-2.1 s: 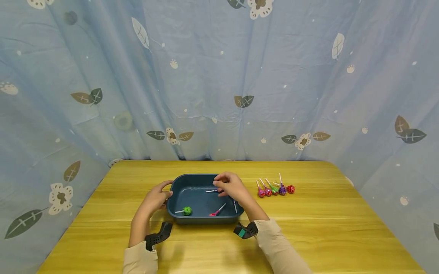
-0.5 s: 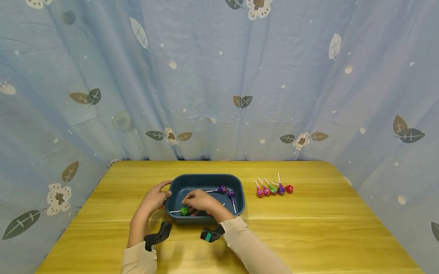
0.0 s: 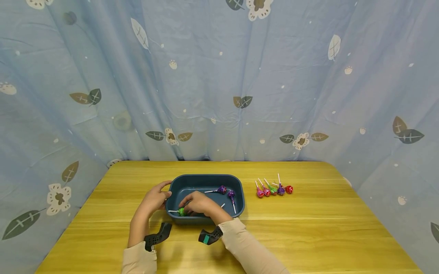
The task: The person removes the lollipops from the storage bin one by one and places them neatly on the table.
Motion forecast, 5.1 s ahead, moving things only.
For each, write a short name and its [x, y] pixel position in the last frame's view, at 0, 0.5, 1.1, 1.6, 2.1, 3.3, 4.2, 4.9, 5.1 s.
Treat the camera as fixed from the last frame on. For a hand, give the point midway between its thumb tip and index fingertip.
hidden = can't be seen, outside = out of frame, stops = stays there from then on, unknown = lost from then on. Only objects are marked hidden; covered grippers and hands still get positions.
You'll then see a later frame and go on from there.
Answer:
green lollipop: [181, 212] [181, 210] [191, 201] [207, 195] [229, 184] [270, 183] [296, 184] stops
right hand: [179, 210] [179, 213] [188, 203] [205, 195] [227, 183] [271, 181] [297, 183] [295, 185] [294, 187]

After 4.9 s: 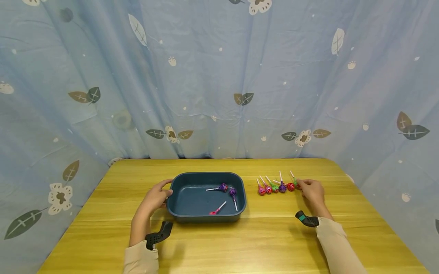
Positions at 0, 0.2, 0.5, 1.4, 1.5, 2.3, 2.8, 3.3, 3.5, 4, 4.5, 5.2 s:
right hand: [297, 182] [296, 184] [295, 186] [296, 187] [297, 187] [292, 183] [275, 182] [250, 179] [240, 181] [215, 192] [204, 204] [204, 211]

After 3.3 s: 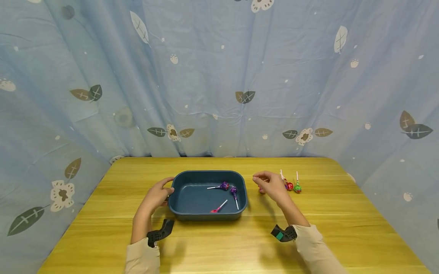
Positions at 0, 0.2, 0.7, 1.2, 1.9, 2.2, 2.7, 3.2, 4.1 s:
pink lollipop: [217, 210] [217, 210] [217, 210] [217, 210] [212, 210] [212, 209] [212, 207] [219, 199] [245, 186]
right hand: [251, 178] [241, 179] [216, 191] [205, 202] [206, 210] [207, 211] [207, 206] [215, 195] [242, 181]

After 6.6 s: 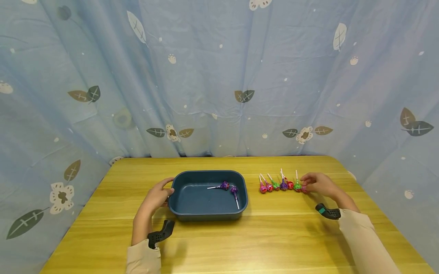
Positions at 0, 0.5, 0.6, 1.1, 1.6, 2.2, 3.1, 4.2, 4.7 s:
right hand: [300, 185] [300, 182] [301, 182] [304, 180] [310, 179] [307, 184] [270, 183] [229, 176] [219, 181]

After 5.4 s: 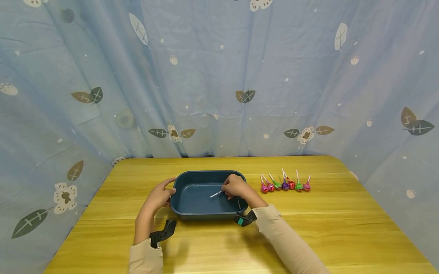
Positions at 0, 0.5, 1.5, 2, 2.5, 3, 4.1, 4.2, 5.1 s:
purple lollipop: [224, 190] [222, 193] [216, 195] [221, 195] [227, 192] [234, 186] [258, 175] [260, 175] [282, 174]
right hand: [220, 189] [219, 193] [215, 194] [219, 195] [224, 192] [231, 185] [256, 174] [258, 173] [281, 171]

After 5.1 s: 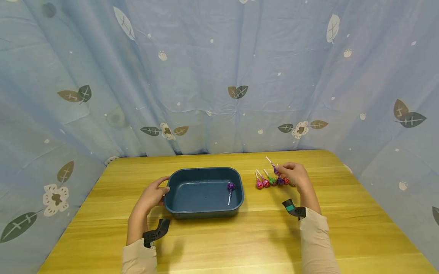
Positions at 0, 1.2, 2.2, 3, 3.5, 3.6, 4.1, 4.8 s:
purple lollipop: [276, 170] [309, 178] [308, 183] stops
right hand: [275, 167] [309, 176] [307, 182] [307, 181] [306, 180] [307, 180] [306, 171] [279, 164]

